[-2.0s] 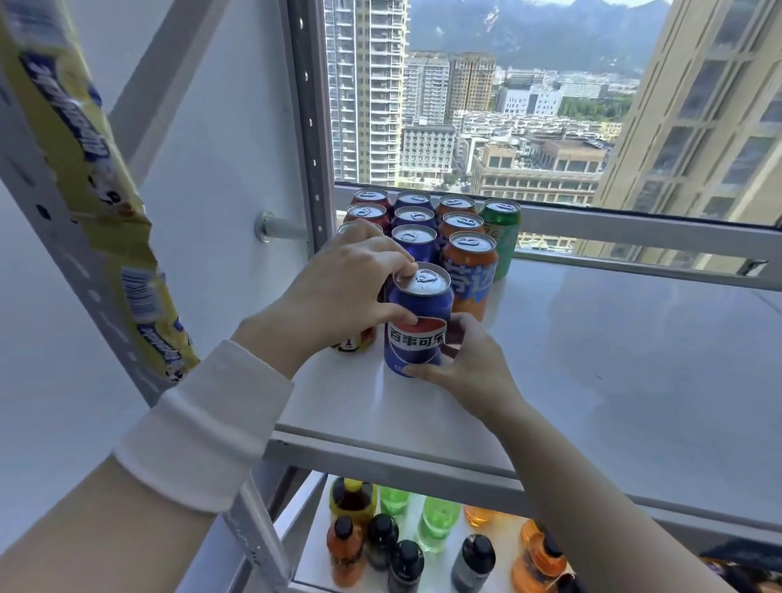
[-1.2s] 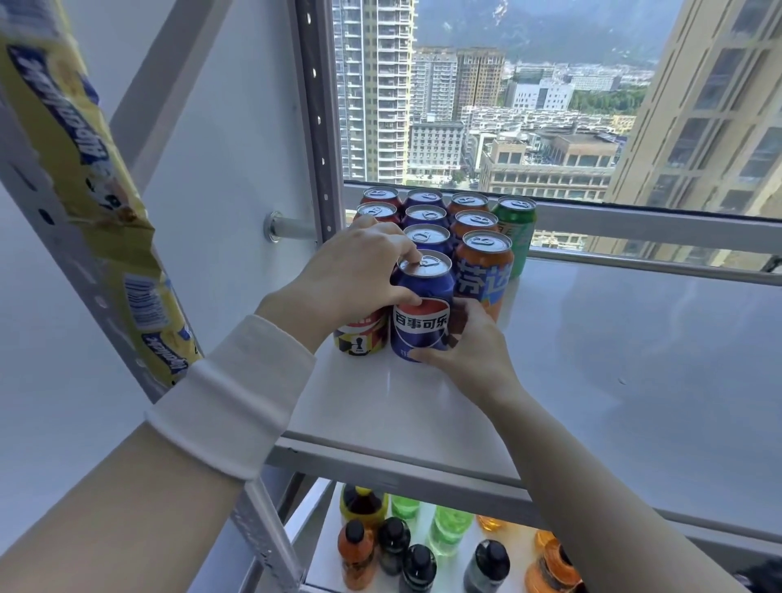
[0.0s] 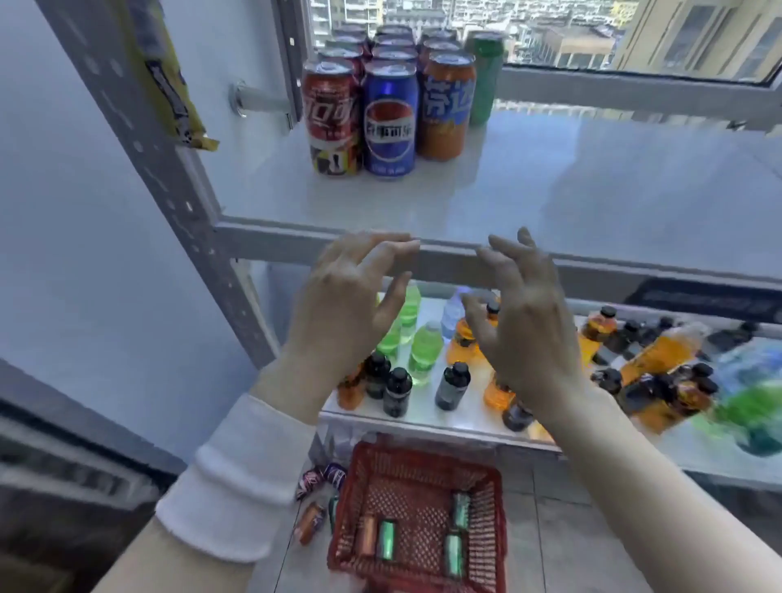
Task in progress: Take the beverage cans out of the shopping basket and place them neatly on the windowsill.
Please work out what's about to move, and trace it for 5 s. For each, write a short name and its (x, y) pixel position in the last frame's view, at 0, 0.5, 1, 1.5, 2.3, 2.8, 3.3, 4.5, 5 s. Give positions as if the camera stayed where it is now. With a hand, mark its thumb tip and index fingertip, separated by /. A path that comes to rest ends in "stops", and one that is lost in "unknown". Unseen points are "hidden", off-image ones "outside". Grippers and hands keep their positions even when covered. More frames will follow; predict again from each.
green Sprite can: (387, 539) (387, 539) (387, 539) (387, 536) (411, 522) (447, 496) (483, 445) (567, 97) (524, 76)
left hand: (403, 269)/(410, 245) (408, 507)/(410, 493) (385, 550)/(383, 541) (401, 518)/(390, 505) (409, 508)/(409, 498) (440, 482)/(440, 451) (490, 421)/(477, 392) (586, 58)/(574, 30) (539, 40)/(534, 17)
right hand: (469, 288)/(484, 251) (465, 522)/(473, 481) (402, 543)/(420, 533) (381, 543)/(394, 539) (409, 530)/(418, 517) (444, 526)/(445, 500) (480, 479)/(482, 435) (536, 152)/(555, 118) (499, 119)/(519, 93)

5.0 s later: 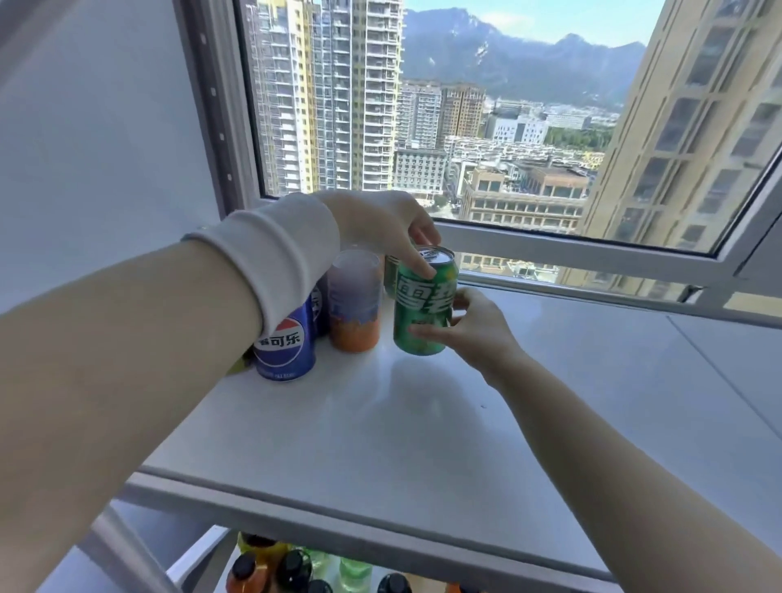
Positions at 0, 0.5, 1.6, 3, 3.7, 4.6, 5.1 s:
green Sprite can: (423, 302) (407, 293) (409, 283) (413, 269) stops
left hand: (436, 270)/(439, 240) (405, 273)/(413, 256) (416, 258)/(414, 232) outside/(373, 561) outside outside outside
right hand: (408, 331)/(435, 300) (389, 318)/(416, 287) (402, 311)/(422, 277) outside/(476, 564) outside outside outside

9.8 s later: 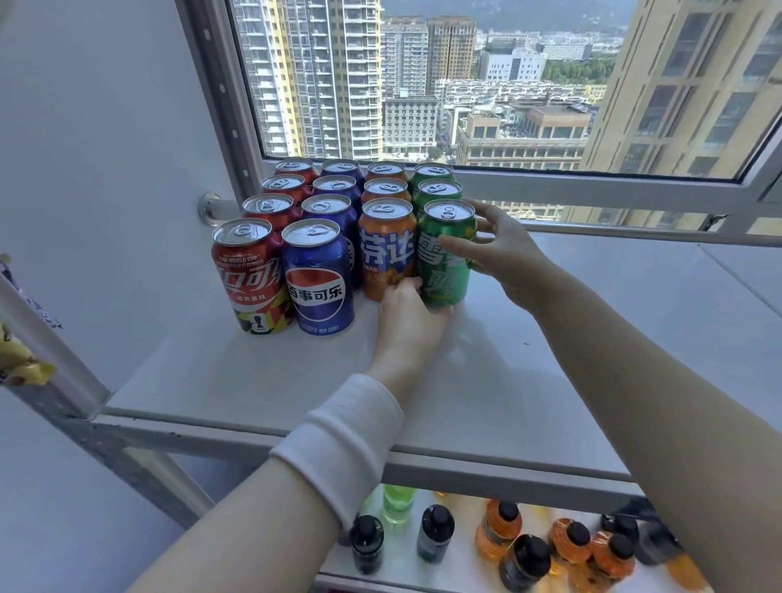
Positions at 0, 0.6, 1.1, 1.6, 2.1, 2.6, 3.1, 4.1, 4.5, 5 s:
green Sprite can: (445, 254) (459, 230) stops
orange Fanta can: outside outside outside outside outside outside outside outside (402, 342) (367, 309)
left hand: (449, 306)/(419, 277) (414, 470)/(411, 413) outside outside outside outside outside outside/(441, 522) (427, 387)/(391, 326) (409, 350)/(372, 303)
right hand: (437, 240)/(456, 204) (481, 471)/(515, 401) outside outside outside outside outside (453, 503)/(450, 460) (397, 273)/(413, 271) (376, 280)/(391, 250)

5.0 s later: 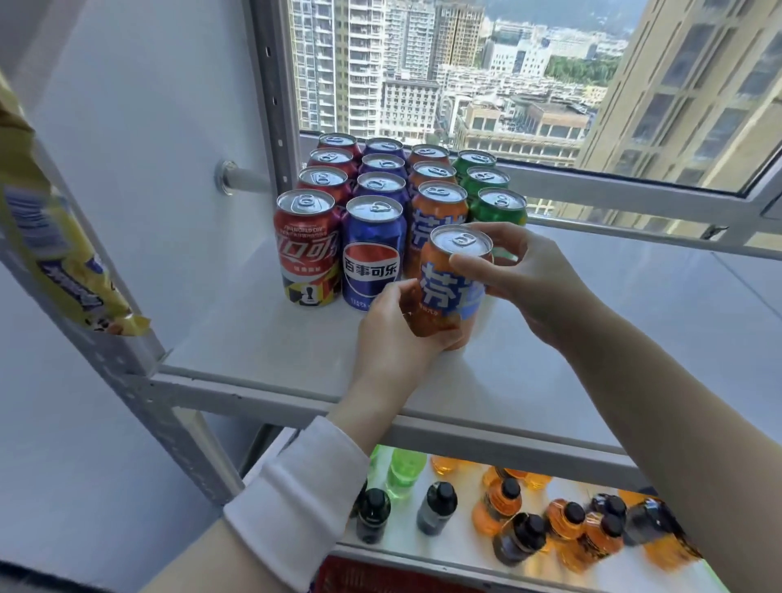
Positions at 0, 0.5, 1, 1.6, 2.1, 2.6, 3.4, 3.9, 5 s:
orange Fanta can: (450, 287) (441, 270) (437, 264) (436, 267) (447, 309) stops
left hand: (462, 331)/(424, 284) (441, 321)/(413, 280) (436, 317)/(410, 271) (438, 323)/(409, 275) (438, 516)/(436, 464) outside outside outside outside
right hand: (451, 260)/(455, 233) (434, 241)/(454, 212) (431, 233)/(455, 209) (447, 244)/(488, 210) (502, 549)/(520, 499) outside outside outside outside

